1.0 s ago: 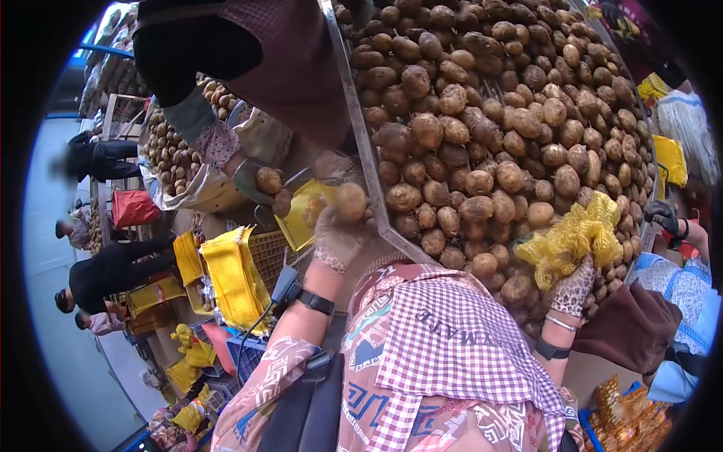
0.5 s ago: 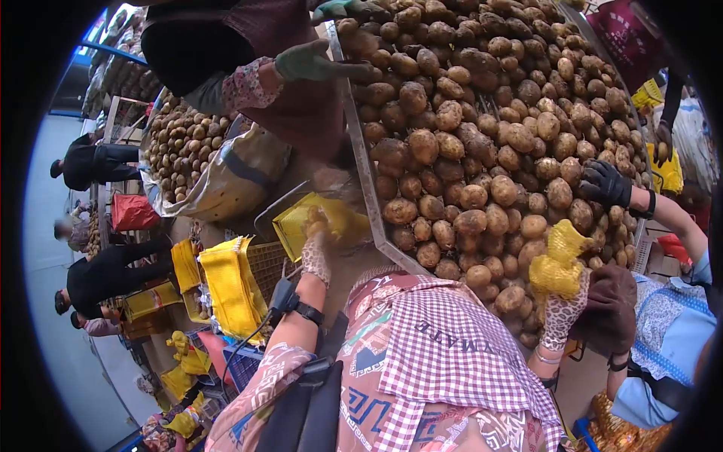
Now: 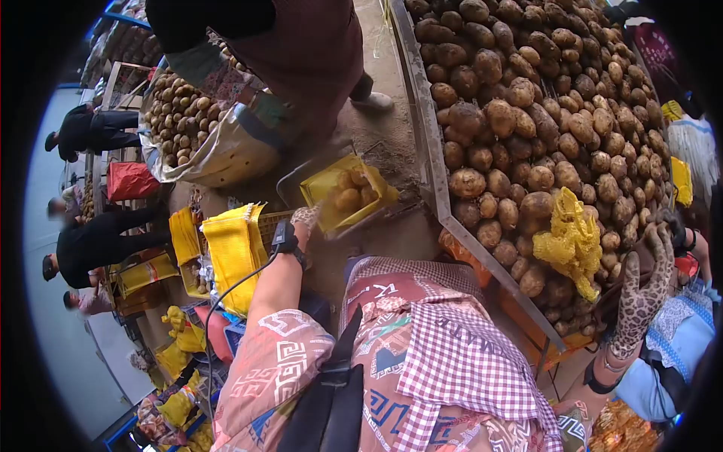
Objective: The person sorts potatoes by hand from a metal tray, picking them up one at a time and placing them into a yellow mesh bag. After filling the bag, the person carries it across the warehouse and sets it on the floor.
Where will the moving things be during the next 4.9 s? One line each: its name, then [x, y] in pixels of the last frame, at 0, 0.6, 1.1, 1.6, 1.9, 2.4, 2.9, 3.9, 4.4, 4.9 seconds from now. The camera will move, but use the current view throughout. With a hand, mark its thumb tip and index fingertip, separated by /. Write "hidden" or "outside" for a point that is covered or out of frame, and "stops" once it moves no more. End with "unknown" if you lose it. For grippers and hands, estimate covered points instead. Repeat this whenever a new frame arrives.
yellow mesh bag of potatoes: [348, 194] [335, 190] [342, 203] [319, 190] [300, 189] [285, 196] [271, 184] [241, 224] [293, 296] [395, 396]
metal bag-holder frame: [333, 194] [333, 194] [338, 200] [350, 218] [343, 214] [343, 214] [341, 215] [353, 217] [361, 195] [361, 195]
left hand: [322, 204]/[310, 212] [324, 209]/[326, 210] [325, 209]/[329, 207] [311, 204]/[315, 203] [298, 217]/[301, 217] [271, 224]/[284, 214] [253, 194]/[257, 191] [270, 208]/[267, 197] [285, 274]/[283, 273] [352, 342]/[348, 340]
right hand: [623, 255]/[640, 231] [312, 240]/[311, 238] [324, 238]/[324, 245] [352, 280]/[366, 289] [313, 198]/[326, 214] [322, 203]/[321, 212] [308, 201]/[306, 203] [274, 253]/[274, 259] [310, 319]/[310, 324] [386, 381]/[378, 379]

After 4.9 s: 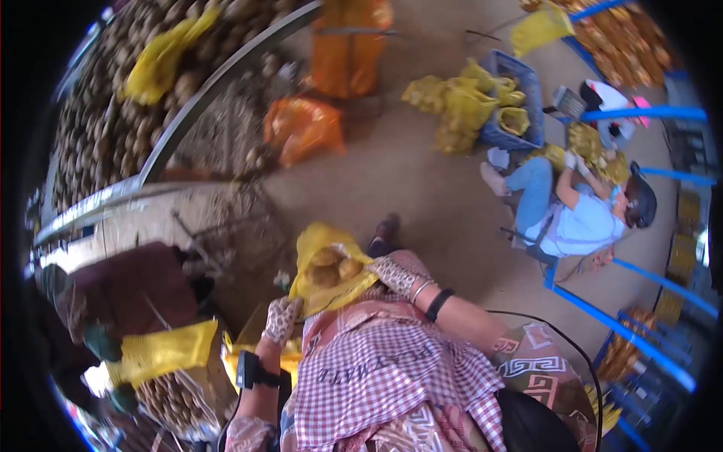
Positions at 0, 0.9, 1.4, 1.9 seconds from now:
yellow mesh bag of potatoes: [331, 268] [494, 166] [487, 161] [485, 153]
left hand: [298, 301]/[302, 305] [482, 147]/[470, 151] [479, 145]/[469, 144] [472, 132]/[467, 133]
right hand: [372, 263]/[381, 272] [511, 194]/[504, 199] [495, 184]/[491, 188] [494, 172]/[490, 175]

